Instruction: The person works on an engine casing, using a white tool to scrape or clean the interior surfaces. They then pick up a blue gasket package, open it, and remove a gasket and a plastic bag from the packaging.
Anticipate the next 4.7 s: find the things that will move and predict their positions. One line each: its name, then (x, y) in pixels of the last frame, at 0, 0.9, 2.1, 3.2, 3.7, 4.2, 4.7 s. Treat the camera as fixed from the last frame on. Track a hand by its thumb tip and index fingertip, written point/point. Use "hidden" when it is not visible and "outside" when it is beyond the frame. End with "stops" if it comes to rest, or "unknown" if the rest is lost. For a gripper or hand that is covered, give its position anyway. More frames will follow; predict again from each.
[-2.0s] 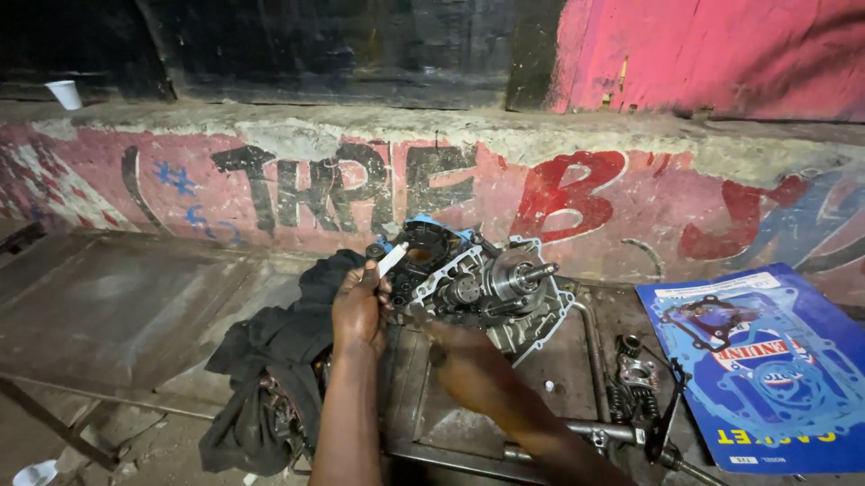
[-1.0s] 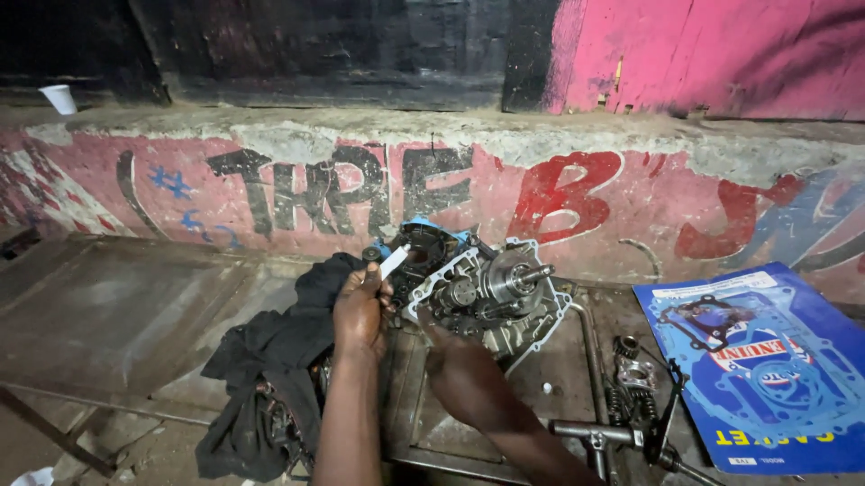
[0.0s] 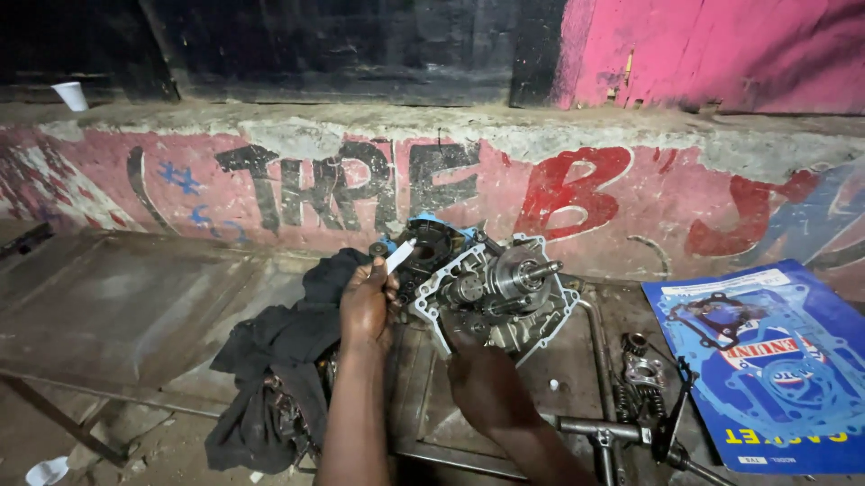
white sealant tube: (399, 257) (402, 255) (411, 259) (408, 260) (403, 261) (400, 260) (440, 285)
left hand: (379, 258)/(388, 271) (381, 257)/(388, 272) (393, 259)/(394, 277) (390, 263)/(392, 279) (388, 265)/(389, 279) (383, 260)/(389, 287) (425, 273)/(422, 292)
right hand: (454, 355)/(445, 362) (452, 364)/(436, 310) (455, 385)/(430, 305) (431, 358)/(418, 295) (421, 341)/(425, 278) (431, 373)/(417, 306) (487, 334)/(477, 293)

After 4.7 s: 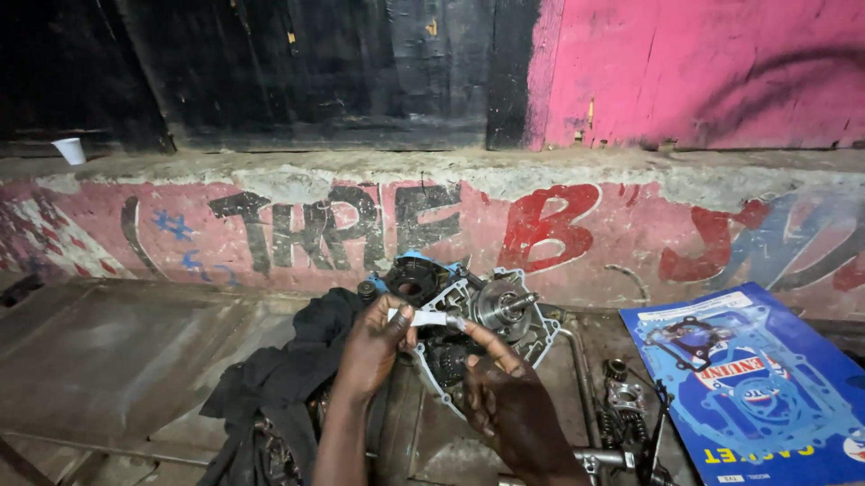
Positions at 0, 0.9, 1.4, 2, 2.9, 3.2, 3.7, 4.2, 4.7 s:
white sealant tube: (424, 317) (380, 297) (382, 296) (384, 297) stops
left hand: (410, 307)/(408, 324) (360, 296)/(367, 317) (362, 297)/(369, 313) (363, 297)/(370, 313) (365, 296)/(370, 311) (365, 298)/(370, 312) (365, 295)/(371, 312) (364, 298)/(371, 311) (371, 297)/(379, 317)
right hand: (469, 362)/(459, 323) (438, 385)/(432, 345) (430, 394)/(426, 341) (426, 393)/(414, 349) (425, 385)/(422, 335) (422, 390)/(421, 337) (418, 395)/(407, 351) (404, 388)/(404, 342) (430, 445)/(435, 393)

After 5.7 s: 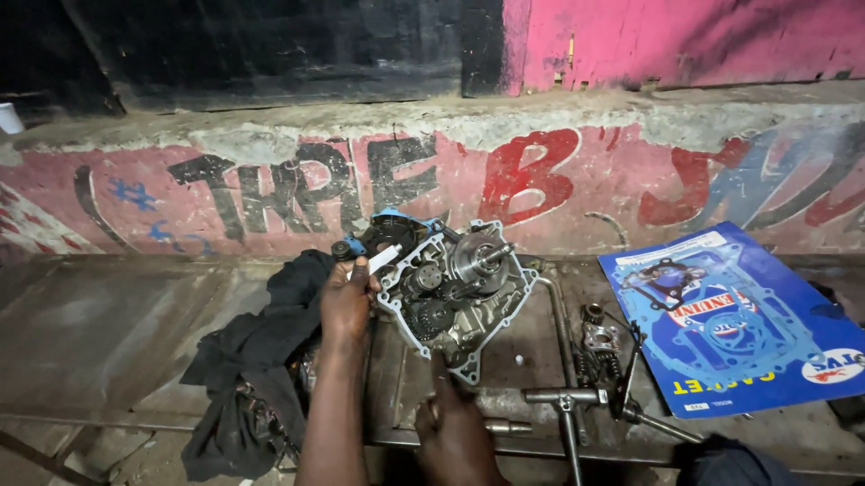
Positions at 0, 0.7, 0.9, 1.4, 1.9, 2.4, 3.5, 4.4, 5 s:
white sealant tube: (381, 259) (383, 269) (385, 278) (405, 290) (428, 350) (431, 374) (410, 351) (407, 346) (403, 343)
left hand: (361, 258)/(366, 273) (362, 268)/(371, 290) (363, 277)/(372, 298) (385, 283)/(389, 308) (412, 339)/(410, 367) (413, 364)/(410, 375) (391, 347)/(396, 363) (389, 340)/(389, 362) (384, 338)/(388, 360)
right hand: (422, 409)/(436, 349) (423, 442)/(449, 377) (427, 428)/(461, 367) (431, 424)/(443, 369) (464, 375)/(462, 352) (472, 403)/(458, 375) (440, 419)/(449, 368) (410, 412)/(429, 350) (404, 418)/(438, 360)

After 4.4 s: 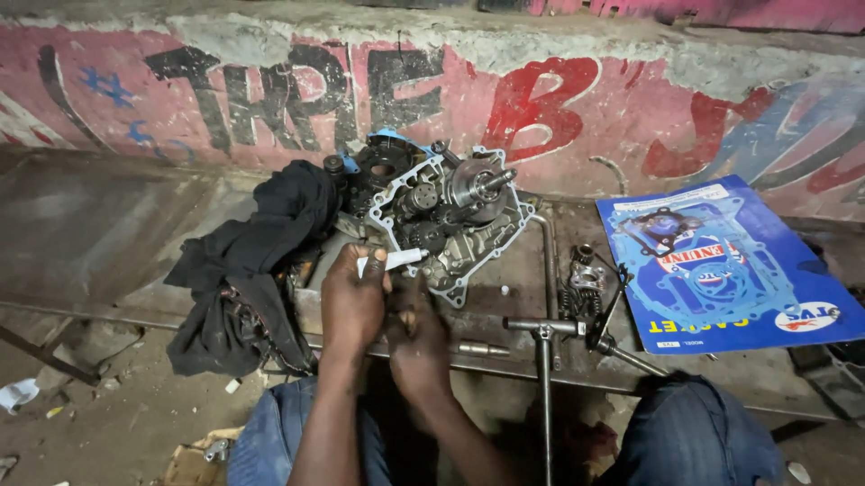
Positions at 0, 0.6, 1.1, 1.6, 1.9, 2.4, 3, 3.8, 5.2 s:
white sealant tube: (399, 259) (394, 256) (386, 253) (351, 239) (340, 235) (333, 234) (334, 233) (343, 237) (353, 237)
left hand: (381, 251)/(379, 272) (376, 249)/(378, 271) (368, 245)/(370, 268) (330, 238)/(341, 255) (320, 239)/(337, 253) (311, 237)/(323, 254) (312, 236)/(323, 255) (321, 239)/(333, 254) (333, 239)/(348, 255)
right hand: (396, 323)/(419, 268) (390, 328)/(428, 278) (379, 312)/(407, 252) (364, 290)/(389, 234) (354, 278)/(375, 251) (364, 288)/(385, 221) (360, 278)/(379, 235) (411, 358)/(449, 310) (480, 295)/(482, 297)

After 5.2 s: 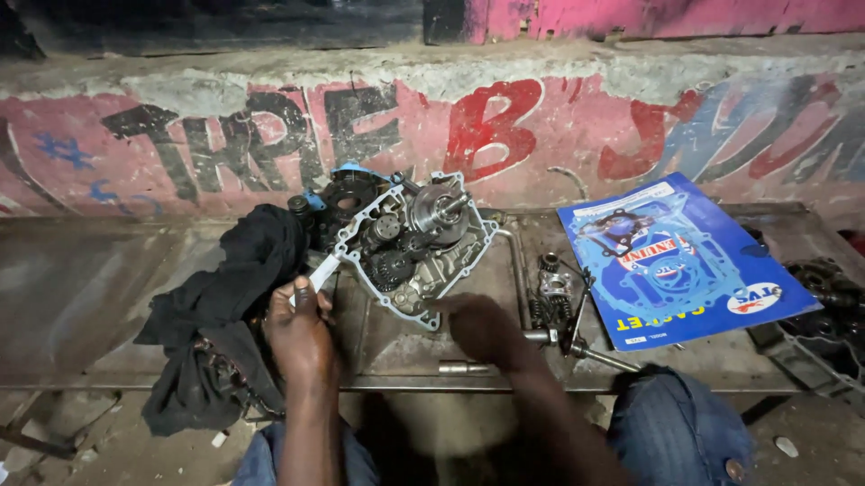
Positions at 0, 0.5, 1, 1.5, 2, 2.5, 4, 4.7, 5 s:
white sealant tube: (320, 274) (327, 274) (333, 269) (336, 271) (382, 286) (417, 297) (453, 285) (465, 282) (472, 277)
small white tube cap: (477, 306) (477, 306) (477, 306) (477, 306) (477, 306) hidden (480, 275) hidden hidden
left hand: (300, 279)/(317, 293) (304, 275)/(324, 289) (311, 274)/(326, 285) (316, 275)/(329, 287) (361, 279)/(369, 290) (402, 293)/(405, 297) (436, 284)/(441, 289) (450, 284)/(455, 290) (457, 284)/(463, 287)
right hand: (453, 315)/(455, 316) (452, 315)/(437, 317) (445, 304)/(434, 313) (438, 306)/(420, 311) (506, 288)/(473, 264) (474, 308)/(472, 299) (484, 279)/(478, 269) (492, 267)/(485, 275) (498, 256)/(492, 273)

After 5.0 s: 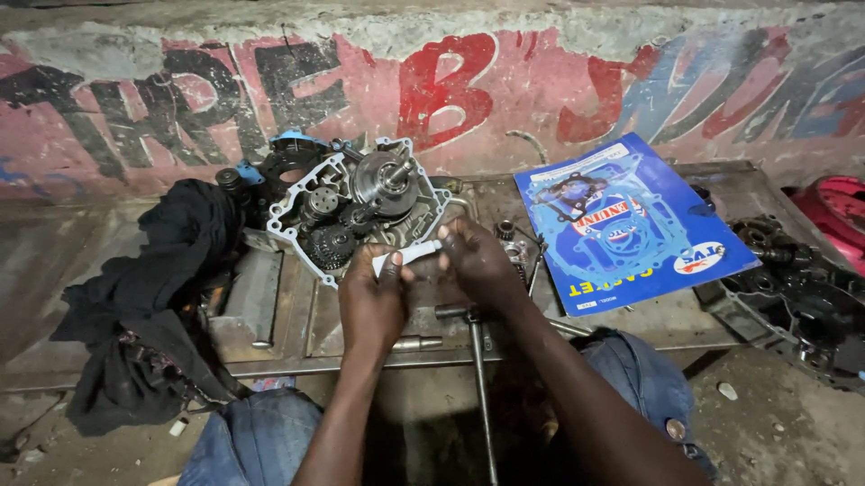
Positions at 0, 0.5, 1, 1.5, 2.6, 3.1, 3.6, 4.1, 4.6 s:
white sealant tube: (414, 252) (422, 256) (273, 266) hidden (289, 285) stops
blue gasket package: (619, 225) (619, 225) (619, 225) (627, 228) (476, 184) (467, 226) (457, 222) (458, 227) (466, 225)
left hand: (397, 261)/(404, 264) (412, 261)/(413, 262) (251, 270)/(251, 269) (266, 277)/(236, 256) (445, 206)/(446, 197) (439, 203)/(441, 219) (427, 207)/(424, 212) (406, 174)/(384, 219) (417, 213)/(438, 204)
right hand: (444, 228)/(438, 247) (444, 229)/(441, 257) (506, 195)/(514, 212) (626, 184)/(667, 169) (516, 144)/(535, 135) (522, 149)/(528, 130) (493, 151)/(494, 123) (509, 142)/(520, 143) (519, 139)/(530, 114)

